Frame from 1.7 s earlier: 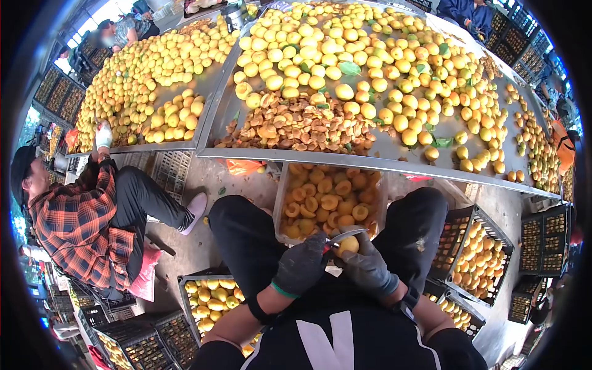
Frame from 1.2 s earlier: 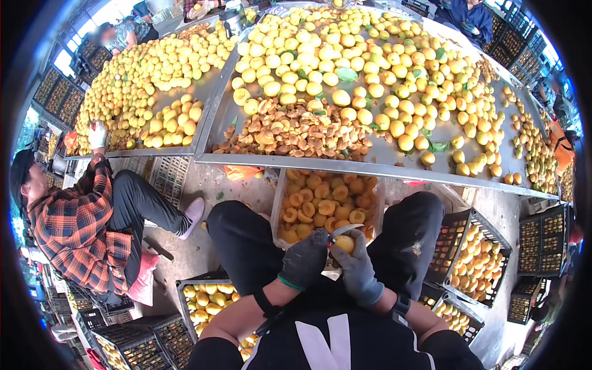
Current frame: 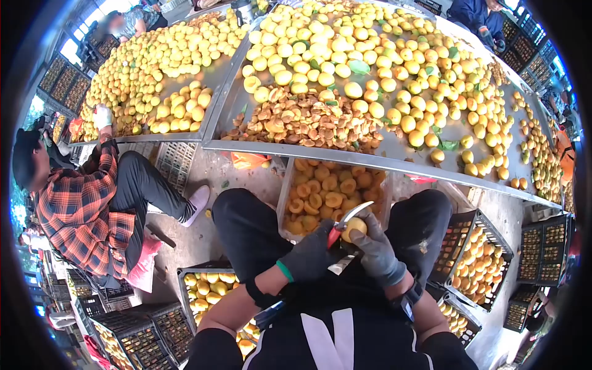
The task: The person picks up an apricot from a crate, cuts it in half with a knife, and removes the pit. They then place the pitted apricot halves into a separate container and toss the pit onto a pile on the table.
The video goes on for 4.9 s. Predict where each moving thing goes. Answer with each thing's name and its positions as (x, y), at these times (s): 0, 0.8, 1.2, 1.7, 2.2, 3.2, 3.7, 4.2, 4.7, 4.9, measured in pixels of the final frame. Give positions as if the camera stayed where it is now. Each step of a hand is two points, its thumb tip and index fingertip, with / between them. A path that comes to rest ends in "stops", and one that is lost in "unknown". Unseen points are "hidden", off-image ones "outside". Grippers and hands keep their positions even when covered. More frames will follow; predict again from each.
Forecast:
curved knife with red handle: (339, 227) (341, 234) (312, 188) (340, 248) (336, 252) (343, 226) stops
orange-yellow apricot: (354, 230) (355, 237) (376, 221) (381, 228) (374, 237) (362, 213) (358, 209) (357, 205) stops
left hand: (342, 249)/(337, 228) (343, 257)/(337, 231) (335, 222)/(325, 200) (340, 260)/(332, 242) (330, 257)/(330, 242) (341, 242)/(330, 225) (346, 241)/(332, 220) (338, 234)/(332, 217) (337, 235)/(335, 204) (334, 234)/(334, 204)
right hand: (357, 229)/(351, 218) (350, 247)/(356, 221) (384, 224)/(373, 205) (373, 247)/(378, 209) (360, 259)/(374, 221) (353, 223)/(356, 193) (355, 216)/(353, 193) (355, 210)/(353, 195) (359, 204)/(349, 191) (354, 208)/(347, 195)

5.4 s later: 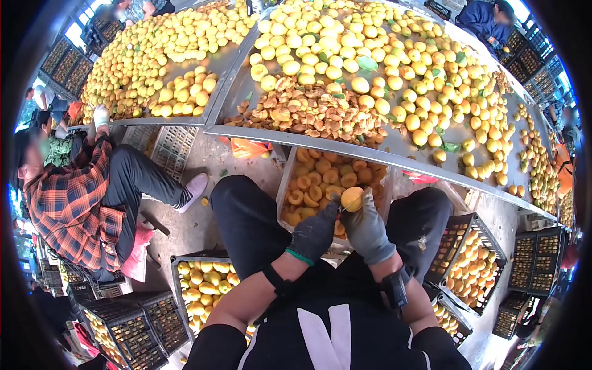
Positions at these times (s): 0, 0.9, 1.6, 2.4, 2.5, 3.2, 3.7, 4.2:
curved knife with red handle: (339, 211) (355, 223) (356, 225) (348, 260) (346, 266) (305, 181) (317, 185) (307, 184)
orange-yellow apricot: (352, 199) (349, 233) (348, 234) (346, 244) (348, 246) (343, 207) (337, 218) (331, 258)
left hand: (329, 222)/(333, 202) (351, 251)/(352, 203) (358, 245)/(353, 206) (346, 255)/(357, 224) (347, 256)/(362, 228) (321, 183)/(334, 183) (335, 199)/(338, 190) (327, 196)/(333, 193)
right hand: (366, 194)/(346, 190) (353, 219)/(334, 218) (338, 239)/(337, 212) (333, 250)/(345, 212) (336, 245)/(334, 217) (363, 207)/(353, 197) (342, 217)/(349, 191) (332, 236)/(314, 247)

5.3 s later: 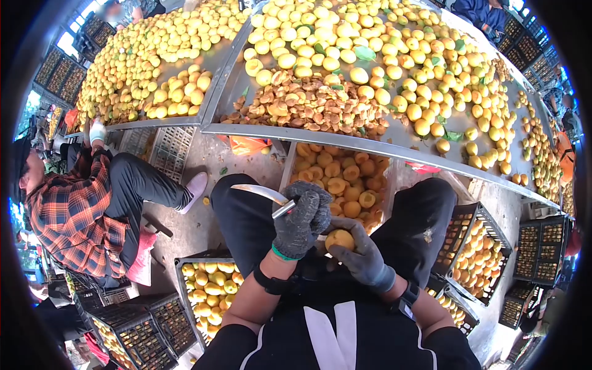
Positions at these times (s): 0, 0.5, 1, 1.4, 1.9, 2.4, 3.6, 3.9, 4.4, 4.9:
curved knife with red handle: (287, 204) (289, 209) (293, 200) (291, 196) (291, 203) (290, 190) (272, 180) (271, 181) (275, 182) (292, 179)
orange-yellow apricot: (339, 242) (343, 244) (341, 249) (339, 257) (341, 266) (341, 247) (339, 126) (342, 133) hidden hidden
left hand: (314, 197)/(316, 195) (317, 201)/(320, 201) (318, 194)/(325, 201) (313, 188)/(320, 199) (316, 198)/(325, 205) (304, 177)/(311, 187) (283, 172)/(291, 178) (281, 175)/(291, 179) (286, 177)/(293, 182) (310, 181)/(311, 185)
right hand: (334, 248)/(332, 224) (334, 252)/(333, 231) (335, 257)/(336, 236) (332, 266)/(335, 248) (326, 276)/(333, 259) (339, 251)/(336, 240) (340, 109)/(333, 106) (343, 118)/(338, 107) (376, 173)/(370, 160) (406, 116)/(407, 98)

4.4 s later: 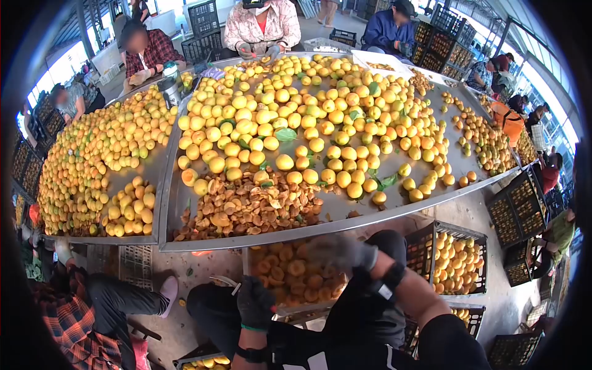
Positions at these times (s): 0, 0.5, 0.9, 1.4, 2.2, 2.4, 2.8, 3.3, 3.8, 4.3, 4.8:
curved knife with red handle: (238, 287) (251, 280) (286, 292) (237, 313) outside outside (218, 344) outside outside outside (161, 355)
small greenish-yellow apricot: hidden (335, 181) (308, 293) (308, 296) outside outside hidden hidden hidden hidden hidden
greenish-yellow apricot: hidden hidden hidden hidden hidden hidden hidden hidden hidden outside (202, 346)
left hand: (245, 280)/(252, 283) (267, 277)/(269, 280) (287, 293)/(283, 284) (256, 317)/(255, 313) outside outside (233, 356)/(223, 346) outside outside outside (180, 366)/(180, 361)
right hand: (321, 254)/(312, 244) (333, 196)/(330, 176) (300, 301)/(291, 284) (310, 277)/(299, 285) outside outside (213, 353)/(207, 346) outside (238, 367)/(239, 366) outside (196, 329)/(189, 335)

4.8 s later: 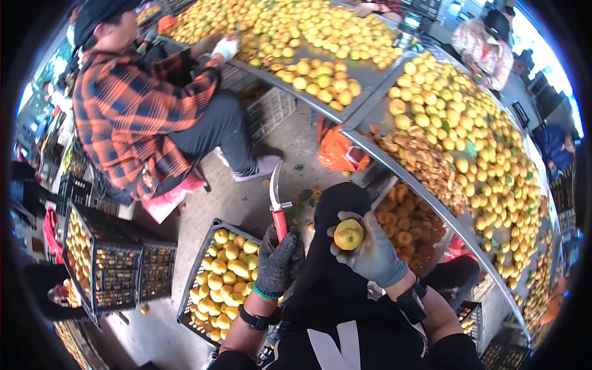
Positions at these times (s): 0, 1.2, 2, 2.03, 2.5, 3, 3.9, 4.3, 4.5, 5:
curved knife with red handle: (278, 209) (419, 253) (432, 256) (428, 254) (422, 251) (259, 234) (277, 217) (403, 189) (396, 192) (411, 193)
greenish-yellow apricot: (349, 234) (431, 261) (434, 264) (436, 263) (434, 259) (369, 274) hidden hidden hidden hidden
left hand: (292, 236)/(291, 231) (411, 286)/(410, 276) (423, 276)/(420, 250) (419, 275)/(417, 249) (414, 271)/(414, 247) (272, 252)/(273, 249) (279, 233)/(291, 235) (398, 199)/(400, 206) (391, 198)/(397, 205) (410, 201)/(412, 211)
right hand: (367, 216)/(344, 215) (437, 262)/(432, 244) (429, 265)/(430, 250) (430, 265)/(430, 253) (430, 265)/(434, 249) (374, 275)/(360, 263) (399, 250)/(384, 240) (481, 251)/(480, 245) (501, 241)/(502, 239) (498, 223)/(507, 218)

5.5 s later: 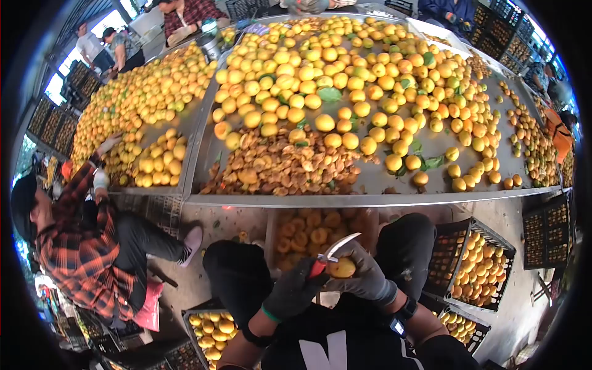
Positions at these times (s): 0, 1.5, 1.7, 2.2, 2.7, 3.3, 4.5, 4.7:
curved knife with red handle: (324, 259) (322, 280) (325, 276) (309, 277) (310, 297) (314, 299) (309, 301) (310, 303)
orange-yellow apricot: (341, 267) (334, 290) (330, 308) (331, 284) (346, 280) (339, 287) (332, 287) (331, 290)
left hand: (323, 274)/(316, 262) (333, 301)/(329, 279) (337, 304)/(340, 289) (321, 295)/(315, 279) (316, 305)/(313, 281) (322, 308)/(313, 294) (316, 310)/(306, 300) (313, 309)/(306, 298)
right hand: (330, 287)/(334, 257) (325, 298)/(326, 283) (322, 304)/(325, 293) (326, 293)/(324, 270) (338, 301)/(342, 266) (333, 309)/(337, 276) (348, 295)/(329, 267) (346, 304)/(329, 275)

